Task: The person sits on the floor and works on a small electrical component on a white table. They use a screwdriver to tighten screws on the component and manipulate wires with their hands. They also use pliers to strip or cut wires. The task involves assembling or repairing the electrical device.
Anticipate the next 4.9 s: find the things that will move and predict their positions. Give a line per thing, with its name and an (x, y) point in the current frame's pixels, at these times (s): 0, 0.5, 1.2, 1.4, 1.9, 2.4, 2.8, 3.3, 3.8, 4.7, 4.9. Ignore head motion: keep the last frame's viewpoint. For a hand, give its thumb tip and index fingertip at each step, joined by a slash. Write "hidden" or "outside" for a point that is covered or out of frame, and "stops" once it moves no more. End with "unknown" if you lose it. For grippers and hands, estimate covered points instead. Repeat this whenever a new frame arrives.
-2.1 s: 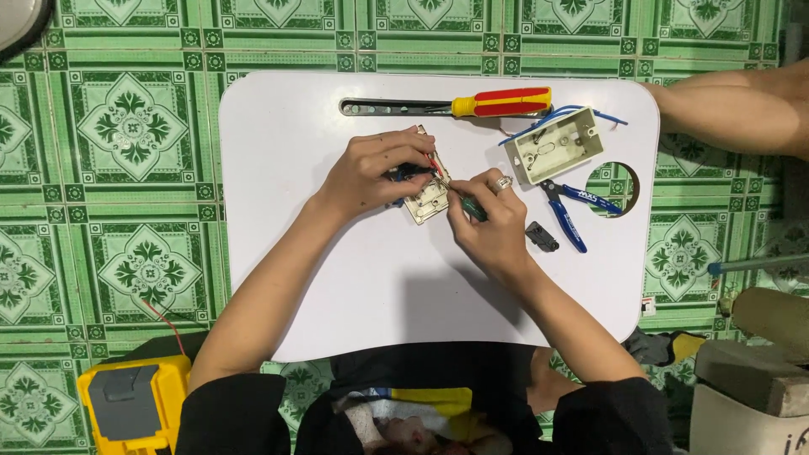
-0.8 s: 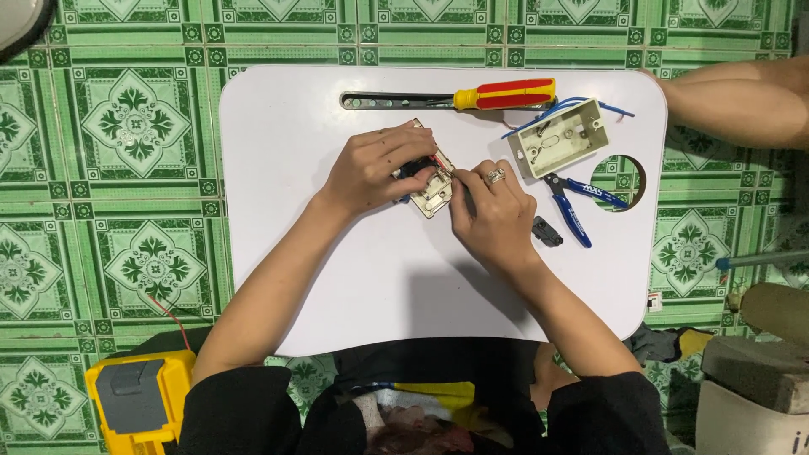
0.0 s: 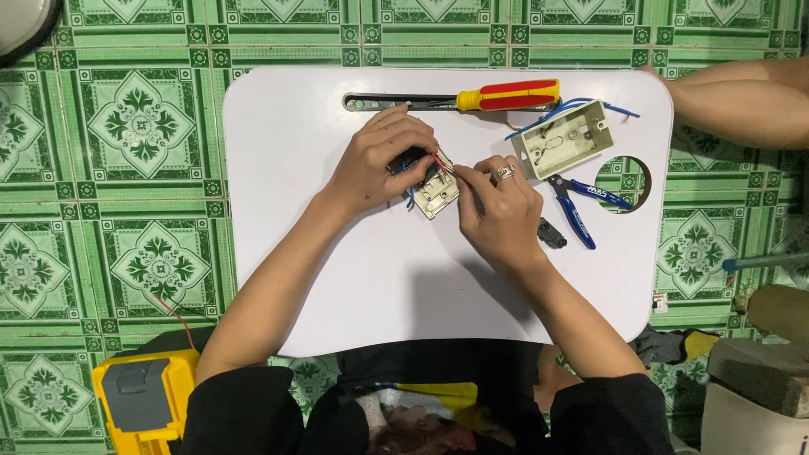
left hand: (434, 156)/(433, 152) (434, 154)/(436, 154) (437, 161)/(434, 163) (437, 159)/(432, 153) (436, 160)/(435, 151) (435, 159)/(433, 150) (435, 161)/(429, 156) (434, 159)/(426, 155) (433, 160)/(428, 156) (434, 162)/(426, 159) (435, 174)/(426, 159)

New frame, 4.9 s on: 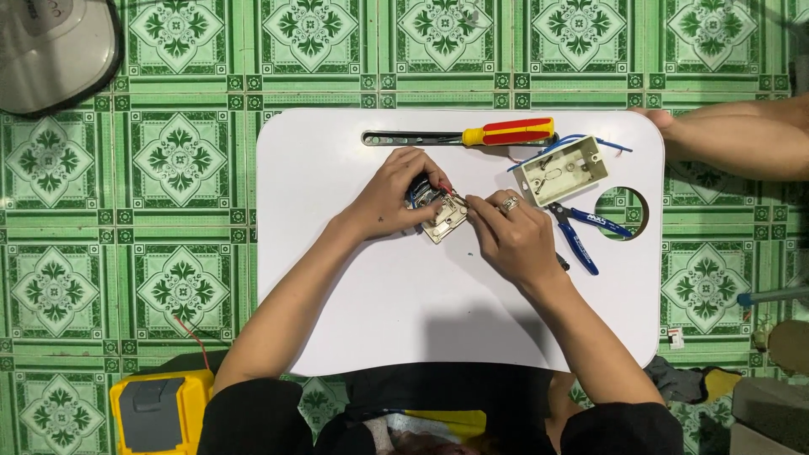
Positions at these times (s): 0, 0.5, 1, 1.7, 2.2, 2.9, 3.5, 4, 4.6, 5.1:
small green-handled screwdriver: (470, 206) (468, 210) (466, 209) (464, 209) (470, 211) (472, 214) (473, 211) (470, 211) (475, 212) (487, 215)

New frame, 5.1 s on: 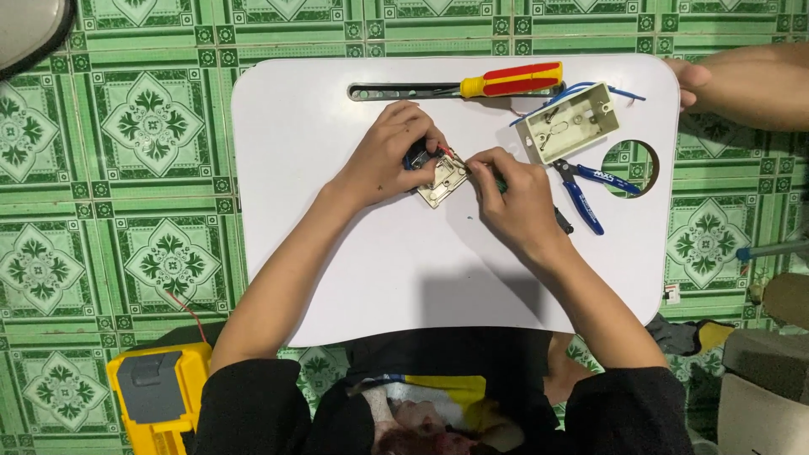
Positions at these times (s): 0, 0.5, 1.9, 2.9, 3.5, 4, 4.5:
small green-handled screwdriver: (492, 178) (483, 214) (493, 215) stops
large red and yellow screwdriver: (473, 87) (473, 87) (594, 151) (646, 94) (583, 167) (548, 171) (545, 153)
cream switch plate with red and blue wires: (431, 166) (430, 158) (437, 153) (444, 152) (444, 159) stops
left hand: (435, 160)/(429, 150) (417, 172)/(433, 152) (424, 171)/(442, 154) (426, 181)/(444, 144) (479, 190)/(469, 152) (465, 175)/(467, 163) (464, 190)/(465, 149)
right hand: (474, 162)/(468, 168) (479, 202)/(490, 189) (609, 159)/(619, 131) (689, 82)/(685, 66) (655, 170)/(645, 138) (610, 171)/(605, 143) (535, 154)/(576, 109)

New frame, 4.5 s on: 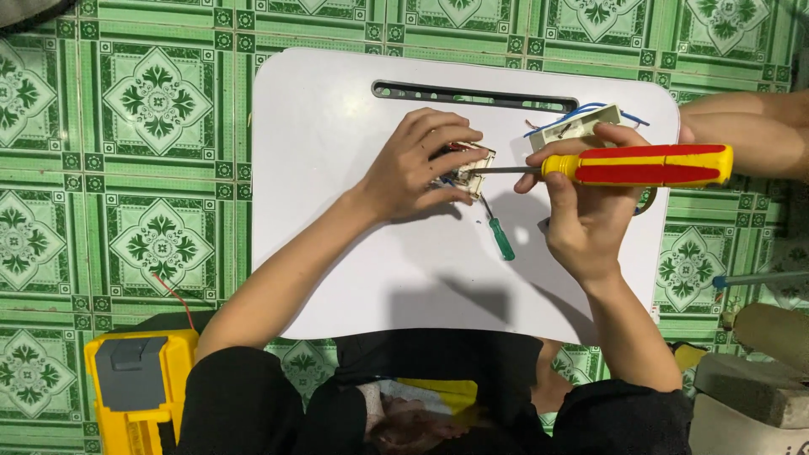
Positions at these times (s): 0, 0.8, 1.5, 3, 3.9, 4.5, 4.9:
large red and yellow screwdriver: (564, 168) (515, 170) (493, 168) (491, 163) (478, 163) (485, 163) (479, 159)
left hand: (474, 198)/(479, 159) (450, 198)/(458, 168) (445, 194)/(458, 163) (450, 191)/(452, 162) stops
right hand: (551, 169)/(597, 130) (501, 172)/(536, 133) (483, 178)/(504, 133) (472, 177)/(472, 165) (455, 175)/(463, 165) (463, 172)/(471, 160) (458, 170)/(467, 168)

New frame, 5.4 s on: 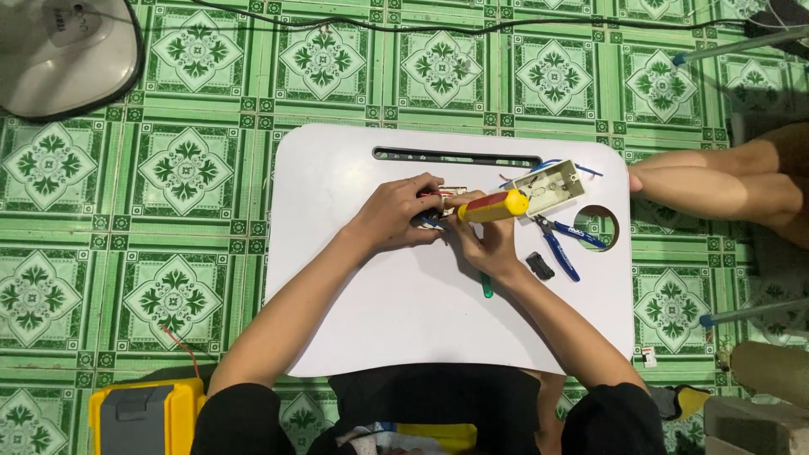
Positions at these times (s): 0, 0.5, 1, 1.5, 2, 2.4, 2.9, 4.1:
large red and yellow screwdriver: (466, 214) (459, 219) (470, 205) (534, 245) (518, 264) (518, 263) (536, 238) (536, 238)
cream switch plate with red and blue wires: (437, 207) (437, 207) (435, 207) (436, 214) (437, 212) (441, 215) (472, 218) (460, 223)
left hand: (441, 232)/(435, 210) (438, 231)/(433, 214) (442, 231)/(436, 211) (440, 221)/(440, 214) (421, 224)/(447, 208) (432, 226)/(446, 214) (467, 231)/(471, 217) (455, 236)/(480, 196)
right hand: (447, 214)/(446, 204) (444, 223)/(443, 220) (448, 211)/(456, 206) (520, 262)/(527, 260) (515, 293)/(518, 283) (508, 286)/(519, 279) (474, 236)/(476, 220) (494, 214)/(485, 206)

